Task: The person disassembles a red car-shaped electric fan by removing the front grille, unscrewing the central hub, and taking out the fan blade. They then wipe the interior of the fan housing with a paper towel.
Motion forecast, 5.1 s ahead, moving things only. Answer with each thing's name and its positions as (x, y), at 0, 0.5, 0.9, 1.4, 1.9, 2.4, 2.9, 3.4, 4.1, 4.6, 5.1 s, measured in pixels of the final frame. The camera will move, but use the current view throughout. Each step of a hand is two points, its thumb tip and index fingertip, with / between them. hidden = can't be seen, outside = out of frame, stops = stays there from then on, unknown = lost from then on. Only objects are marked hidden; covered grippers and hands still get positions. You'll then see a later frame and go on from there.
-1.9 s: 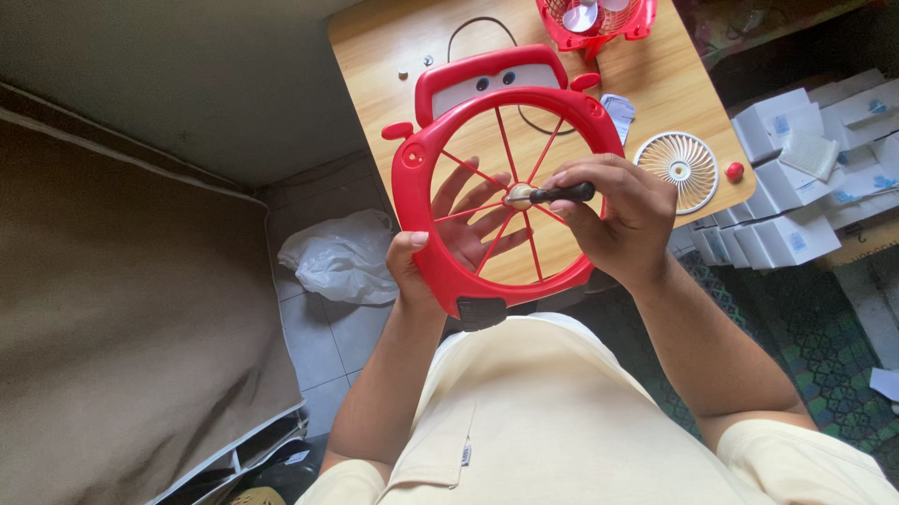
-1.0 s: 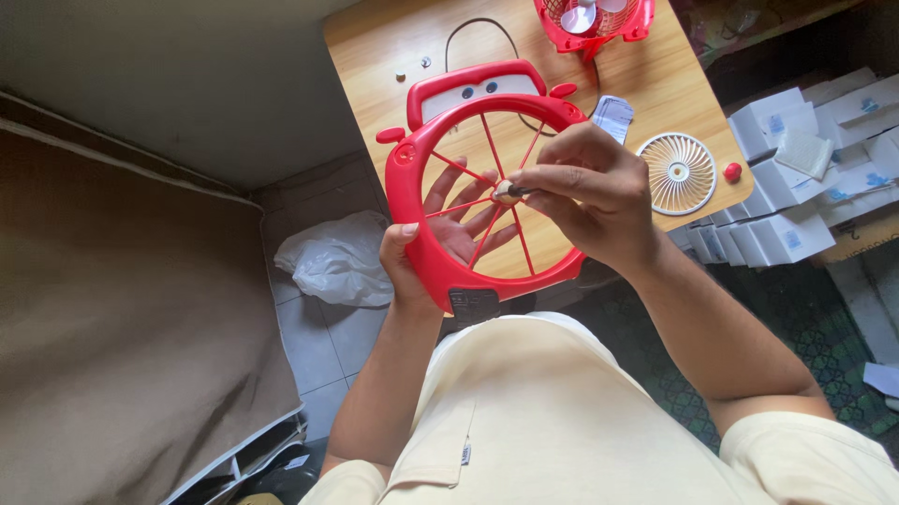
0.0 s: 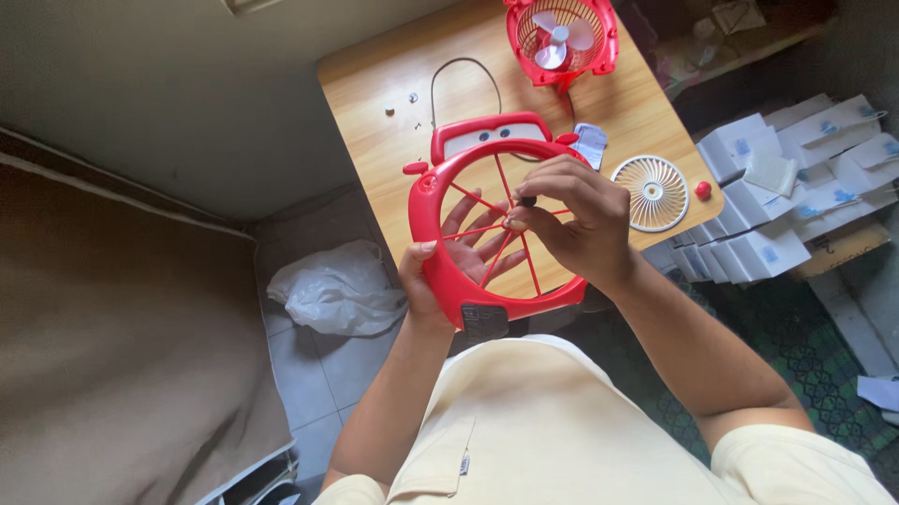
small black screwdriver: (525, 202) (523, 201) (528, 195) (534, 194) (528, 194) (531, 189) (532, 185) (538, 179) hidden hidden hidden
small cream plastic hub: (514, 224) (525, 220) (525, 217) (518, 214) (519, 212) (519, 212) (510, 205) (514, 206) hidden hidden hidden
right hand: (510, 209)/(522, 188) (518, 200)/(529, 185) (532, 184)/(527, 173) (545, 180)/(542, 165) (527, 194)/(523, 177) (541, 173)/(535, 164) (540, 185)/(527, 166) (523, 184)/(534, 160) (510, 216)/(504, 199) (509, 224)/(499, 202) (513, 215)/(503, 197)

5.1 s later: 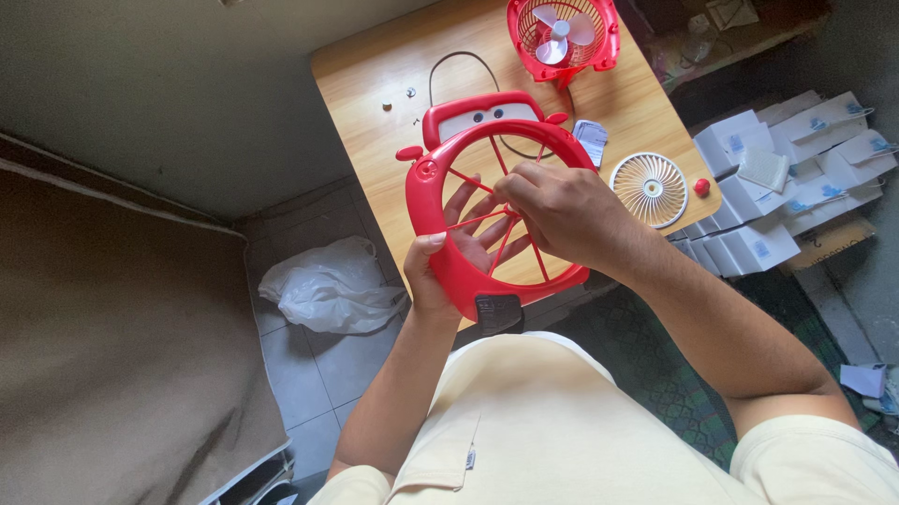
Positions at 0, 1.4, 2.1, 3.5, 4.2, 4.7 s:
red car-shaped front fan grille: (503, 208) (454, 214) (470, 219) (481, 208) (470, 215) (468, 219)
small cream plastic hub: hidden (455, 218) (471, 226) (501, 207) (561, 187) (542, 230)
left hand: (441, 236)/(474, 182) (393, 239)/(420, 202) (408, 238)/(438, 208) (413, 243)/(450, 186) (415, 248)/(433, 203) (412, 247)/(432, 208)
right hand: (515, 211)/(505, 193) (556, 193)/(560, 185) (545, 201)/(544, 195) (501, 222)/(504, 209) (561, 196)/(565, 186) (541, 233)/(542, 228)

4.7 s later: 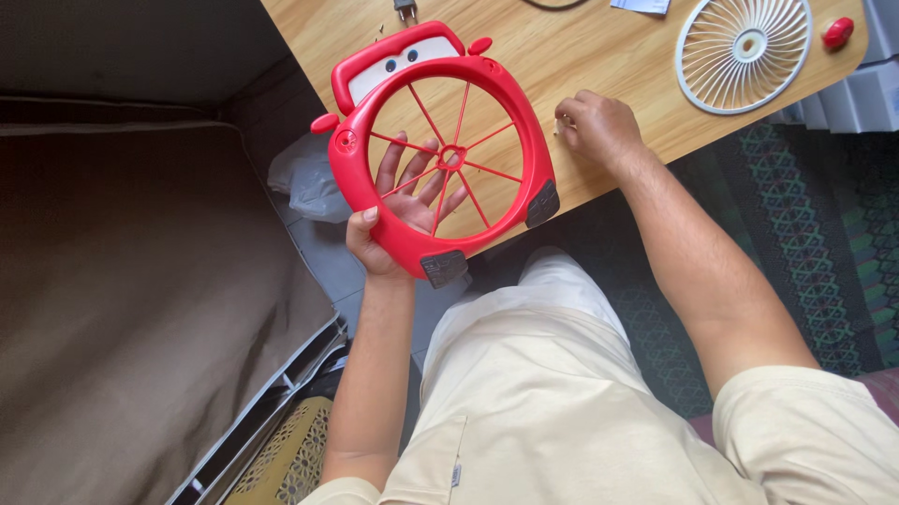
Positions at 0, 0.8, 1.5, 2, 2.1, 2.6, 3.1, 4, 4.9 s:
red car-shaped front fan grille: (448, 156) (455, 153) (474, 143) (465, 149) (463, 153) (469, 193) (467, 233) (458, 233) (441, 213)
small black screwdriver: hidden (590, 95) (598, 163) stops
small cream plastic hub: (560, 125) (536, 176) stops
folded white paper towel: (641, 4) (641, 4) (594, 11) (606, 1) (602, 20) (568, 193) (553, 311) (515, 344) (483, 343)
left hand: (373, 215)/(401, 139) (382, 200)/(411, 135) (394, 192)/(430, 122) (390, 209)/(417, 133) (390, 213)/(416, 137) (393, 257)/(425, 162) (401, 297)/(422, 195) (371, 274)/(417, 195) (360, 259)/(394, 184)
right hand: (559, 126)/(562, 120) (593, 108)/(589, 87) (604, 34)/outside (607, 11)/(617, 2) (610, 19)/(621, 12) (581, 195)/(552, 186) (568, 294)/(545, 282) (539, 283)/(532, 277) (506, 290)/(497, 285)

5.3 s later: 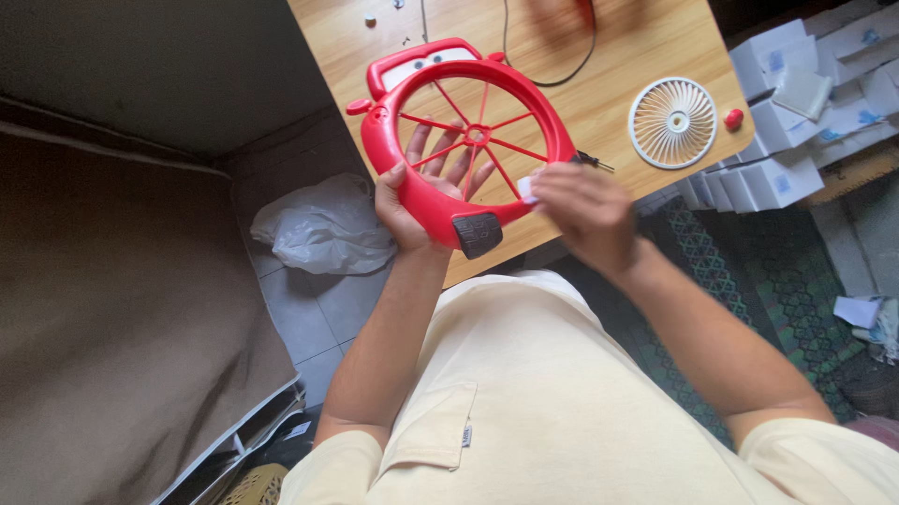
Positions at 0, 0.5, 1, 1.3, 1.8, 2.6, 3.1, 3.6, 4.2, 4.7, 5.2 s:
red car-shaped front fan grille: (473, 137) (464, 129) (467, 129) (476, 128) (479, 154) (476, 178) (505, 212) (557, 266) (570, 297) (627, 348) (690, 417)
folded white paper towel: (530, 189) (502, 202) (540, 165) (517, 200) (562, 182) (546, 198) (593, 196) (515, 218) (583, 222) (680, 289) (726, 361)
left hand: (402, 168)/(428, 121) (394, 164)/(417, 116) (398, 167)/(418, 118) (402, 166)/(427, 111) (377, 176)/(438, 120) (378, 191)/(441, 144) (407, 204)/(479, 165) (505, 268)/(544, 231) (522, 312)/(553, 261) (585, 359)/(604, 295) (656, 427)/(668, 362)
right hand: (531, 202)/(531, 190) (532, 210)/(517, 200) (556, 174)/(542, 160) (543, 205)/(527, 196) (578, 185)/(562, 178) (565, 202)/(550, 194) (607, 210)/(600, 194) (543, 239)/(530, 221) (618, 240)/(600, 226) (701, 287)/(719, 277) (724, 375)/(740, 350)

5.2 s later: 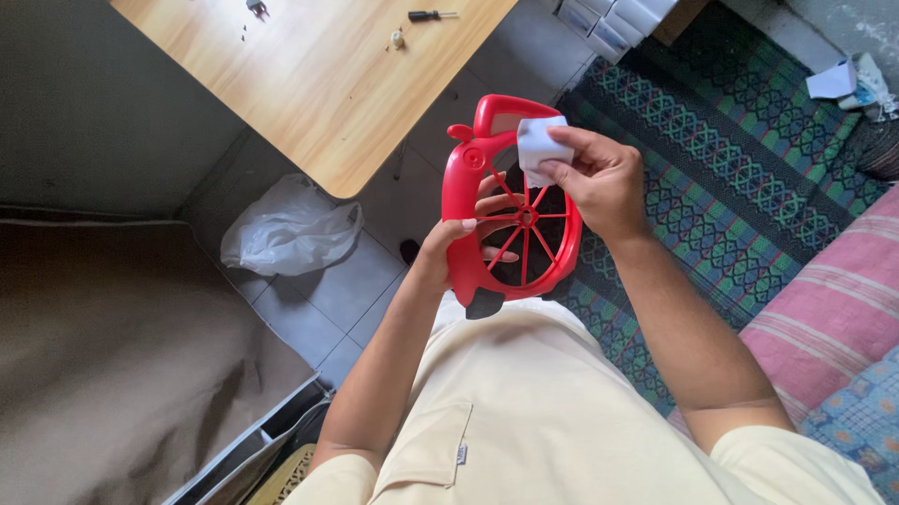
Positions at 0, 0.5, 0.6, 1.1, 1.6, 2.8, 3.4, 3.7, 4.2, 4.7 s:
red car-shaped front fan grille: (521, 213) (517, 223) (507, 228) (476, 222) (490, 218) (495, 241) (508, 278) (501, 244) (456, 175) (410, 135)
folded white paper towel: (542, 149) (512, 167) (501, 178) (461, 164) (423, 221) (426, 302) (505, 195) (450, 244) (429, 133) (420, 78)
left hand: (473, 226)/(501, 176) (490, 240)/(507, 206) (479, 246)/(498, 207) (446, 237)/(472, 197) (394, 180)/(464, 184) (389, 226)/(478, 220) (448, 293)/(486, 238) (460, 256)/(484, 209) (387, 196)/(444, 147) (344, 174)/(402, 123)
right hand: (546, 164)/(550, 132) (519, 190)/(517, 160) (511, 203)/(504, 165) (467, 164)/(467, 147) (419, 255)/(411, 207) (457, 303)/(442, 306) (525, 199)/(502, 191) (490, 245)/(464, 244) (451, 148)/(426, 126) (434, 91)/(411, 45)

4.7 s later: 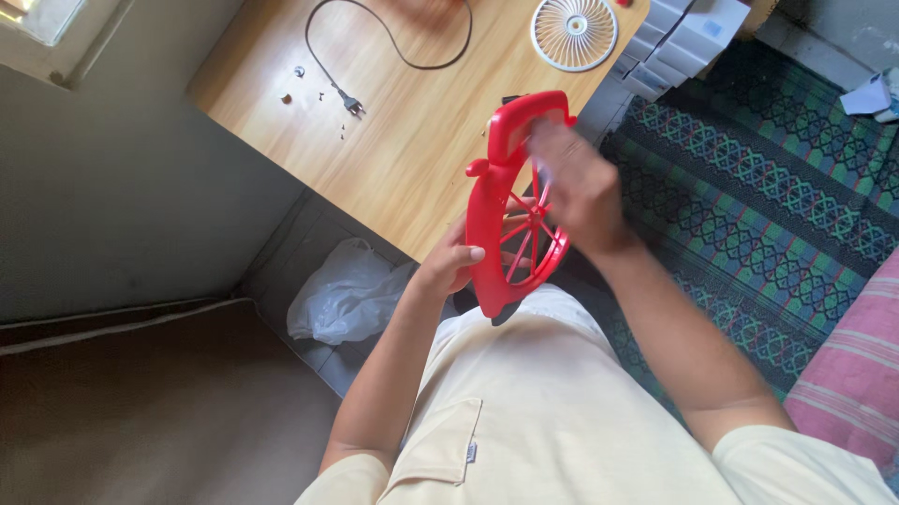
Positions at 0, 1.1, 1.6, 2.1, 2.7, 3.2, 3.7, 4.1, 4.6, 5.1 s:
red car-shaped front fan grille: (528, 209) (491, 148) (470, 139) (465, 144) (491, 112) (511, 105) (513, 121) (516, 132) (518, 136) (524, 136)
folded white paper towel: (541, 161) (487, 25) (447, 25) (445, 40) (511, 11) outside (497, 29) (477, 98) (459, 125) (455, 135)
left hand: (479, 256)/(510, 198) (488, 234)/(485, 160) (475, 222)/(465, 150) (467, 225)/(460, 157) (420, 179)/(449, 127) (464, 127)/(465, 103) (437, 140)/(454, 115) (429, 147)/(455, 127) (420, 151)/(452, 144) (417, 156)/(448, 146)
right hand: (552, 169)/(533, 137) (514, 31)/(482, 17) (467, 26)/(442, 15) (466, 35)/(450, 34) outside/(495, 3) outside (514, 37)/(494, 22) (502, 88)/(479, 87) (481, 138)/(471, 139) (483, 152)/(472, 150)

